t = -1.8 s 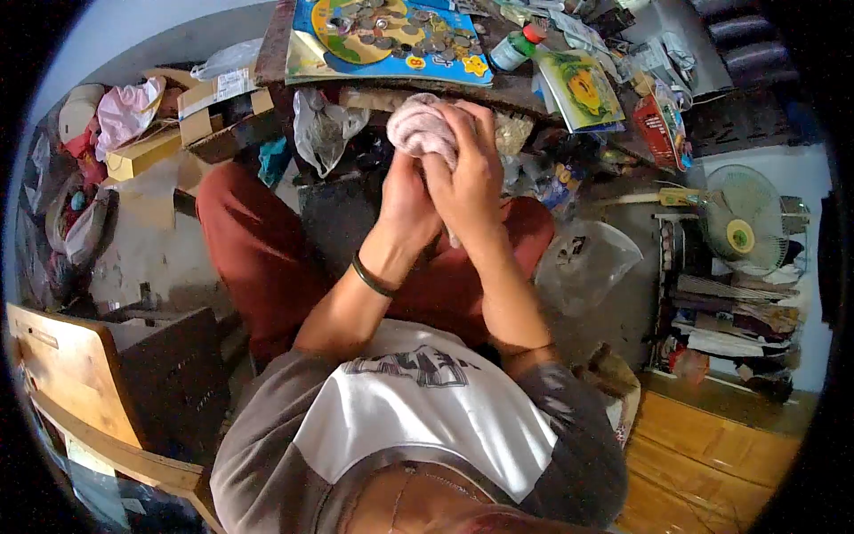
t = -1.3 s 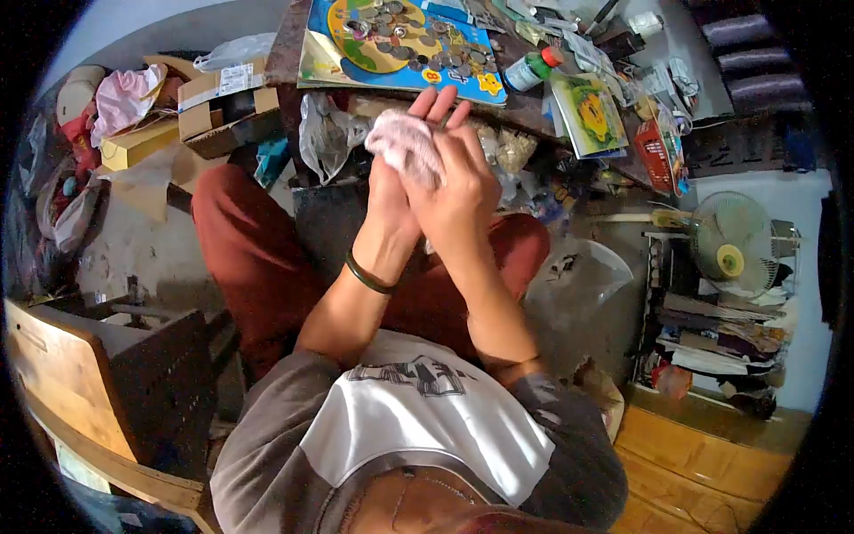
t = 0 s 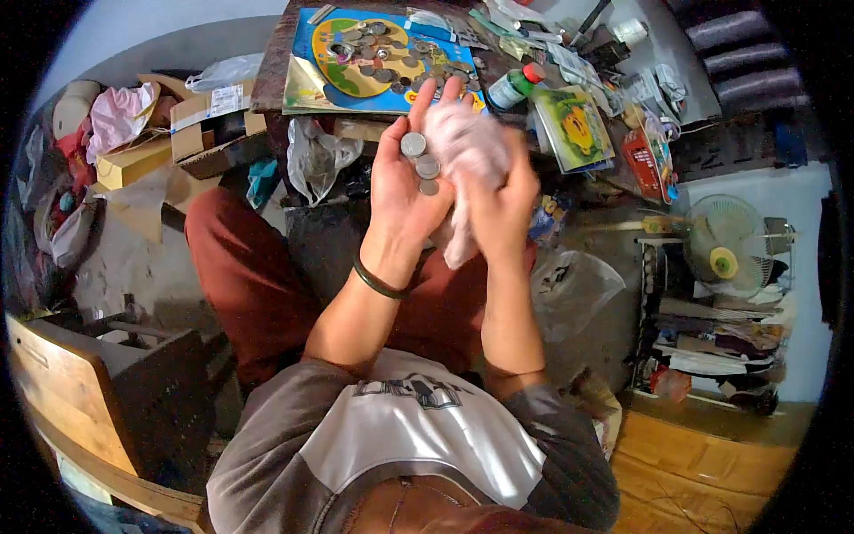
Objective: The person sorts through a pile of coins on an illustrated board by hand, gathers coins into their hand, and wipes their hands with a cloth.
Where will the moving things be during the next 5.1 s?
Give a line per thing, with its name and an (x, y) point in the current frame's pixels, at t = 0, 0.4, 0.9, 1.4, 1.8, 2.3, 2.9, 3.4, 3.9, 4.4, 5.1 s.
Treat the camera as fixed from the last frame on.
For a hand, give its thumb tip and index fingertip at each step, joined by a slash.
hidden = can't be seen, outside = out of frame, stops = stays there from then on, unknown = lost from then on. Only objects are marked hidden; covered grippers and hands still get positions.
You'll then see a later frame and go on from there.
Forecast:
pink cloth: (468, 154) (476, 169) (662, 144) (587, 108) stops
handful of silver coins: (420, 160) (421, 163) (413, 178) (422, 137) (431, 54) outside hidden hidden hidden hidden hidden
left hand: (402, 116)/(436, 80) (403, 122)/(427, 100) (407, 135)/(413, 146) (416, 101)/(423, 98) (443, 59)/(462, 70) outside outside outside outside/(349, 9) outside/(365, 13) outside/(369, 15)
right hand: (463, 160)/(476, 129) (483, 155)/(493, 126) (699, 152)/(685, 137) (610, 130)/(623, 116) (465, 98)/(424, 83) outside outside outside (389, 67)/(392, 54) (382, 67)/(385, 52) (376, 67)/(379, 57)

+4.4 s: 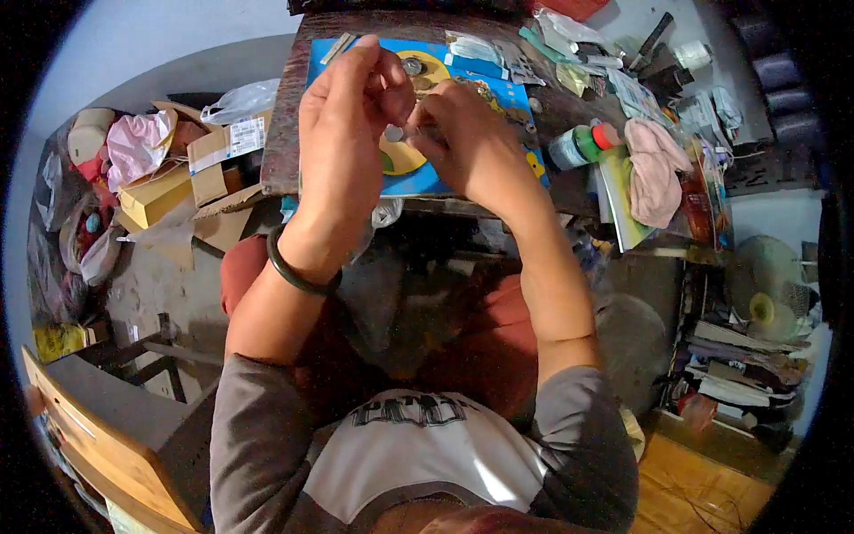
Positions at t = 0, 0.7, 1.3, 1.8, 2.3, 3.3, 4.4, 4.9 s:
left hand: (366, 45)/(390, 81) (362, 50)/(396, 85) (377, 60)/(404, 86) (381, 68)/(410, 78) (473, 114)/(467, 89) (372, 64)/(385, 94) (406, 95)/(427, 90) (406, 94)/(428, 91)
right hand: (421, 133)/(423, 112) (414, 132)/(417, 117) (419, 127)/(422, 119) (421, 116)/(422, 104) (472, 77)/(456, 99) (442, 125)/(446, 110) (465, 119)/(461, 104) (465, 101)/(461, 89)

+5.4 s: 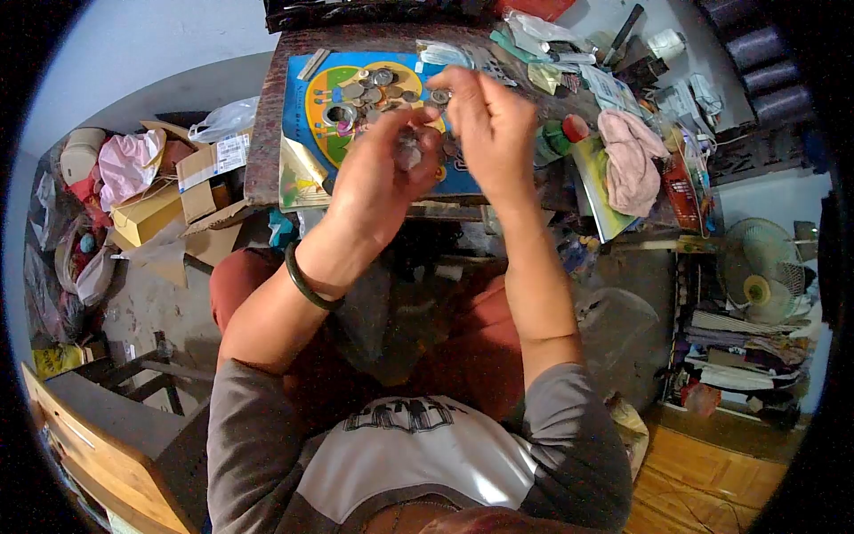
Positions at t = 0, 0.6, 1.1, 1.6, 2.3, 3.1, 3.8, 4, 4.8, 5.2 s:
handful of mixed coins: (407, 150) (359, 135) (368, 136) (375, 143) (404, 158) (397, 159) (367, 149) (377, 148) hidden hidden
round silver metal piece: hidden hidden hidden hidden hidden hidden (436, 96) (440, 78) (420, 103) (416, 99)
left hand: (396, 100)/(427, 110) (355, 98)/(382, 94) (369, 100)/(388, 104) (374, 107)/(396, 98) (402, 122)/(425, 125) (400, 124)/(426, 129) (363, 111)/(385, 110) (374, 108)/(399, 106) (405, 107)/(413, 108) (399, 104)/(406, 99)
right hand: (447, 82)/(440, 87) (455, 109)/(444, 93) (452, 123)/(443, 110) (439, 94)/(437, 78) (454, 74)/(440, 80) (391, 79)/(389, 58) (429, 78)/(422, 81) (430, 85)/(423, 72) (435, 107)/(424, 83) (435, 110)/(430, 93)

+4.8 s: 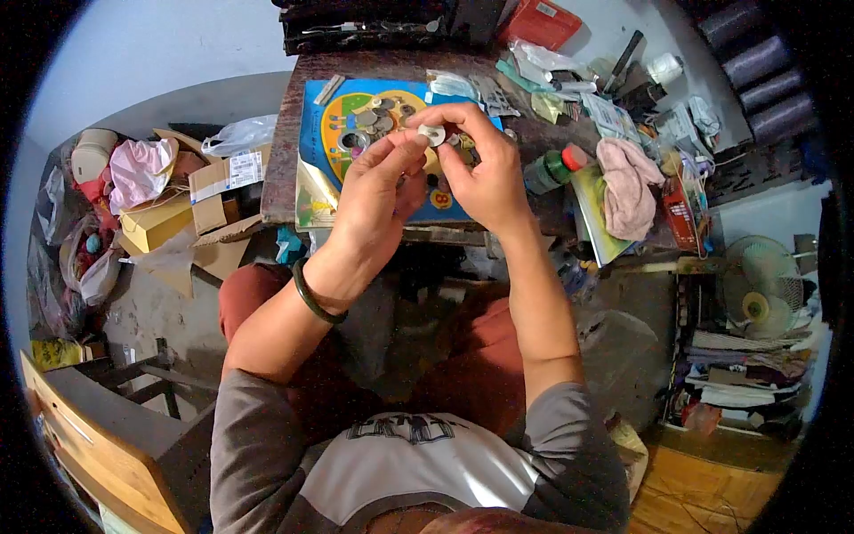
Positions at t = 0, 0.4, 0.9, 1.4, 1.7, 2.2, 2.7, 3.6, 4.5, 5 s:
handful of mixed coins: hidden hidden hidden hidden hidden hidden hidden (401, 214) (413, 193) (409, 195)
round silver metal piece: (431, 135) (427, 131) (426, 129) (426, 128) (430, 127) (562, 247) (623, 343) hidden hidden hidden
left hand: (417, 139)/(424, 140) (411, 136)/(418, 131) (413, 135)/(418, 132) (411, 134)/(416, 129) (412, 136)/(420, 128) (414, 141)/(434, 144) (407, 156)/(424, 168) (408, 180)/(427, 202) (403, 151)/(430, 171) (409, 157)/(421, 185)
right hand: (444, 139)/(435, 117) (444, 142)/(440, 126) (441, 142)/(439, 115) (440, 143)/(437, 114) (443, 143)/(438, 112) (560, 257)/(564, 235) (622, 351)/(626, 341) (416, 127)/(411, 118) (422, 115)/(420, 107) (412, 107)/(414, 103)

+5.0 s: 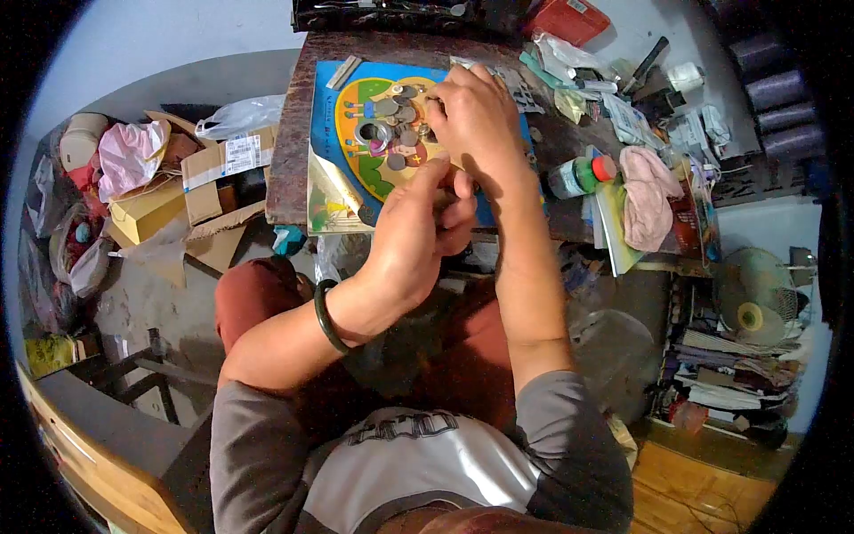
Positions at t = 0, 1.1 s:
left hand: (443, 159)/(456, 193) (441, 142)/(446, 144)
right hand: (440, 99)/(440, 94) (465, 124)/(467, 124)

